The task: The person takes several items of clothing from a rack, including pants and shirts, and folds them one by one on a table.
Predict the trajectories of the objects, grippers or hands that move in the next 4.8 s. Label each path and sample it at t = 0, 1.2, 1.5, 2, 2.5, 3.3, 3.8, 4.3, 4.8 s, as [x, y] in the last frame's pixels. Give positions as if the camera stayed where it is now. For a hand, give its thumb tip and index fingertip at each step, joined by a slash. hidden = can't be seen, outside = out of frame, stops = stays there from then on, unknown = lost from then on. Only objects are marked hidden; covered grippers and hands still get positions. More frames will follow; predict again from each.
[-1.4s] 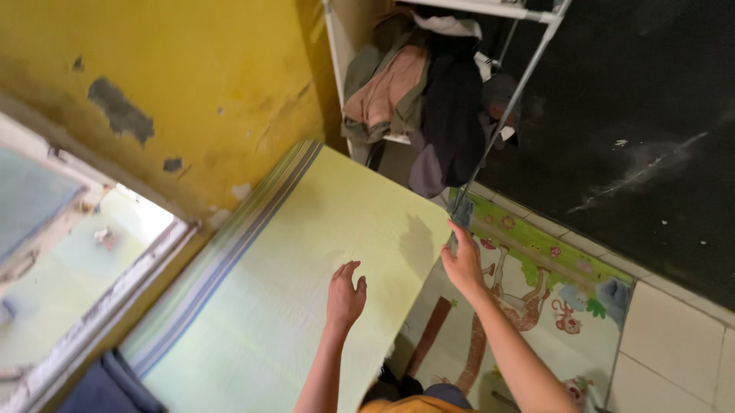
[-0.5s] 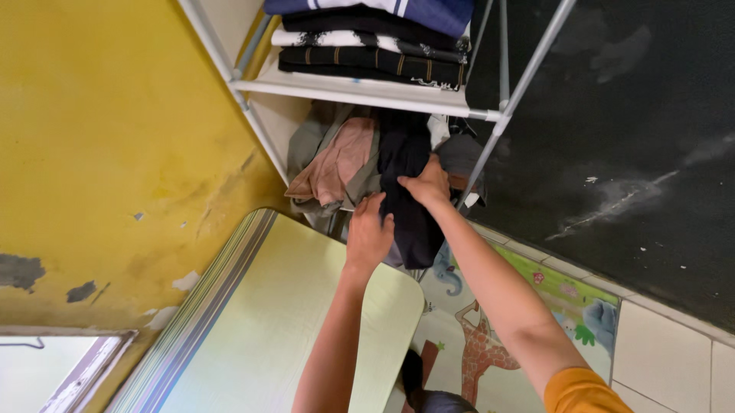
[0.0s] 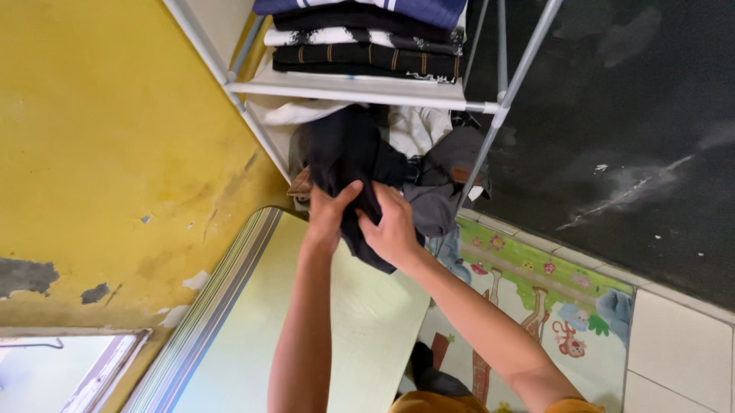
black garment with pale grey cloth: [350, 166] [262, 315] [243, 333] [150, 350] [173, 336] [170, 342] stops
pink and olive clothing bundle: [301, 172] [301, 172] [301, 172] [301, 172] [301, 172] [301, 172] [301, 172] [323, 159] [300, 178]
left hand: [357, 187]/[343, 163] [276, 331]/[223, 280] [251, 326]/[213, 303] [182, 351]/[154, 313] [205, 358]/[171, 325] [225, 320]/[197, 293] [327, 232]/[308, 199] [351, 209]/[323, 164] [291, 206]/[275, 179]
right hand: [360, 210]/[365, 184] [270, 288]/[262, 264] [251, 299]/[245, 268] [201, 334]/[177, 314] [225, 302]/[198, 292] [247, 304]/[225, 278] [364, 215]/[361, 175] [359, 206]/[355, 182] [339, 198]/[342, 137]

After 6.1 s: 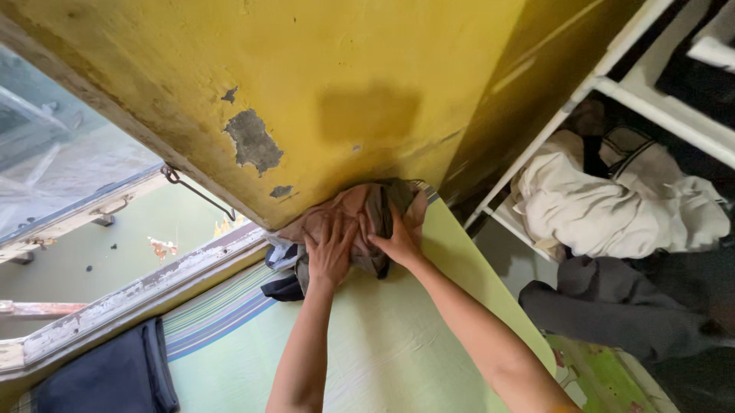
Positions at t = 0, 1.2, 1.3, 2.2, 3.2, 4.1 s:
pink and olive clothing bundle: [358, 224] [412, 210] stops
dark grey pants with brown patch: [620, 307] [620, 307] [620, 307] [630, 286] [399, 218] [344, 224]
left hand: [344, 248]/[355, 221] [488, 259]/[494, 215] [522, 272]/[533, 227] [600, 288]/[608, 268] [350, 235]/[367, 208] [320, 244]/[327, 218]
right hand: [369, 237]/[390, 198] [591, 310]/[628, 278] [606, 324]/[651, 286] [625, 306]/[637, 275] [463, 215]/[457, 178] [359, 236]/[354, 208]

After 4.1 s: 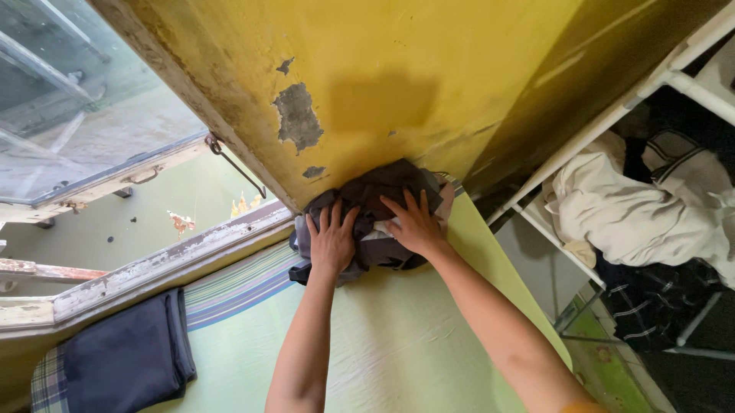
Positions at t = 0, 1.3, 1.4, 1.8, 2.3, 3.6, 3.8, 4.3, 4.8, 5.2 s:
dark grey pants with brown patch: [373, 212] [359, 259] stops
white shirt with striped trim: [637, 212] [661, 204] [667, 202] [683, 227] [573, 214] [359, 201] [364, 199] [366, 208] stops
black checked garment: [655, 301] [655, 301] [655, 301] [655, 301] [655, 301] [655, 301] [655, 301] [655, 301] [715, 252] [720, 281]
left hand: [346, 231]/[355, 205] [583, 255]/[606, 206] [592, 259]/[612, 202] [635, 254]/[646, 224] [592, 224]/[596, 203] [344, 231]/[355, 203] [363, 240]/[363, 199] [496, 252]/[506, 223] [595, 330]/[617, 286] [617, 308]/[619, 297]
right hand: [386, 226]/[384, 197] [641, 246]/[642, 232] [649, 248]/[652, 238] [655, 269]/[679, 245] [635, 225]/[637, 210] [384, 231]/[375, 196] [405, 227]/[398, 193] [587, 277]/[628, 240] [652, 312]/[672, 300] [649, 319]/[658, 302]

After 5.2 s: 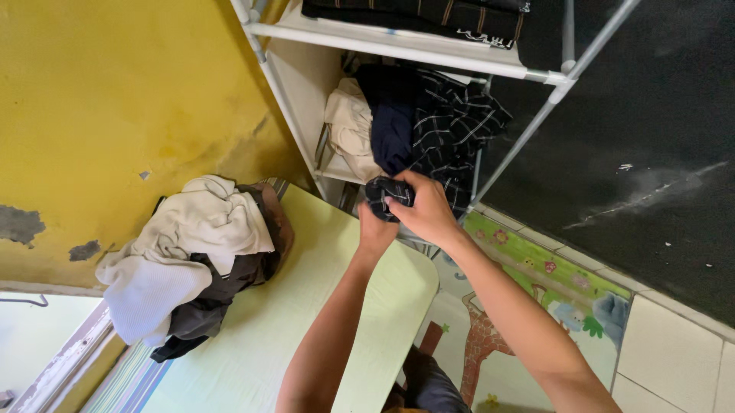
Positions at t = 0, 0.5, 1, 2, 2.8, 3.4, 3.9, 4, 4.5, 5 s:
black checked garment: [442, 143] [417, 164] [409, 151] [259, 191] [317, 218] [294, 169] stops
navy blue garment: [390, 117] [390, 117] [390, 117] [390, 117] [390, 117] [385, 119] [399, 127] [399, 129] [358, 144] [282, 148]
left hand: [400, 203]/[399, 194] [353, 192]/[336, 180] [366, 196]/[347, 163] [261, 228]/[237, 201] [308, 241]/[300, 216] [319, 190]/[316, 168] [393, 177]/[370, 127] [389, 167]/[374, 133] [326, 164]/[320, 156] [252, 182]/[242, 159]
right hand: [389, 200]/[392, 185] [425, 190]/[438, 140] [437, 144]/[447, 148] [312, 175]/[305, 173] [320, 232]/[311, 207] [380, 155]/[382, 113] [391, 161]/[398, 153] [385, 168]/[391, 160] [427, 156]/[425, 124] [334, 149]/[333, 111]

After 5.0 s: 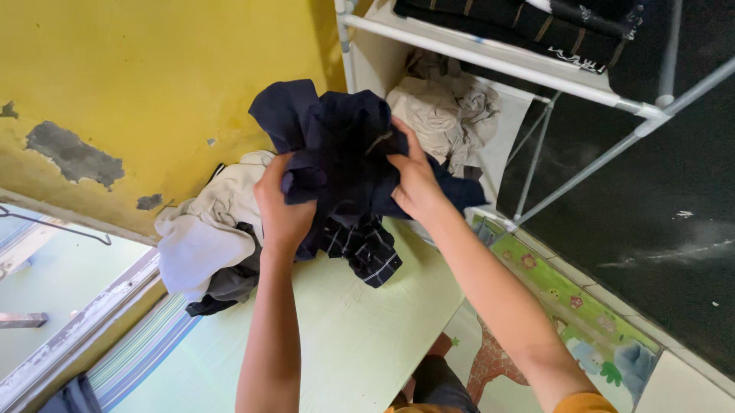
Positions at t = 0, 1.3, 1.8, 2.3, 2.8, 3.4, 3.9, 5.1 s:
navy blue garment: [342, 155] [348, 219] [345, 228] [347, 230] [361, 210] stops
cream satin garment: [425, 117] [425, 117] [425, 117] [425, 117] [425, 117] [421, 119] [419, 124] [393, 166]
left hand: [306, 184]/[301, 160] [351, 263]/[335, 231] [355, 265]/[339, 221] [359, 265]/[334, 225] [394, 185]/[383, 165] [410, 184]/[406, 168] [410, 180]/[398, 144] [378, 159]/[382, 153]
right hand: [387, 161]/[393, 123] [374, 222]/[379, 204] [352, 242]/[376, 220] [365, 240]/[379, 217] [433, 192]/[451, 162] [410, 186]/[421, 155] [432, 157]/[430, 156] [404, 168]/[408, 138]

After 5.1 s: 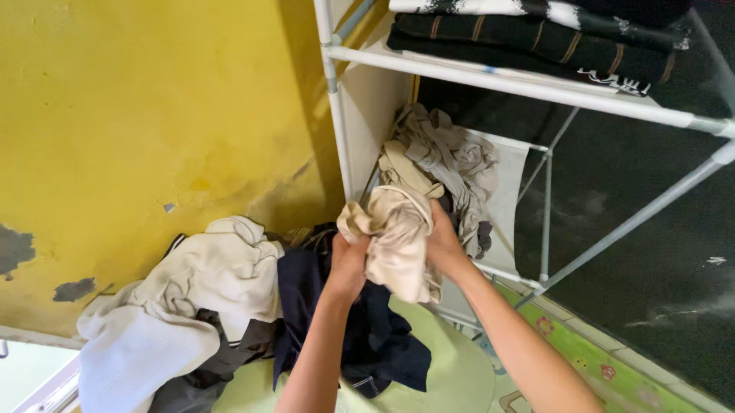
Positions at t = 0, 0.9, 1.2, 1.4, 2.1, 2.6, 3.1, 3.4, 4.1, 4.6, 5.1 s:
cream satin garment: [394, 239] [332, 271] [310, 279] stops
dark brown garment: [450, 212] [450, 212] [450, 212] [450, 212] [443, 218] [410, 226] [287, 251] [284, 291] [276, 287] stops
light grey printed shirt: [454, 161] [454, 161] [454, 161] [454, 161] [454, 161] [454, 161] [454, 161] [454, 161] [454, 161] [505, 124] [502, 176]
left hand: [374, 229]/[377, 221] [317, 276]/[310, 236] [411, 241]/[414, 215] [416, 241]/[423, 218] [431, 224]/[430, 216] [378, 218]/[370, 204] [241, 268]/[215, 236] [249, 292]/[256, 255] [385, 230]/[390, 210] [458, 223]/[450, 173] [445, 212]/[438, 201]
right hand: [404, 238]/[407, 205] [412, 246]/[421, 215] [463, 237]/[479, 204] [468, 243]/[464, 203] [456, 227]/[454, 215] [454, 227]/[462, 218] [341, 228]/[334, 228] [306, 256]/[311, 253] [461, 223]/[476, 192] [482, 201]/[479, 190] [477, 228]/[495, 180]

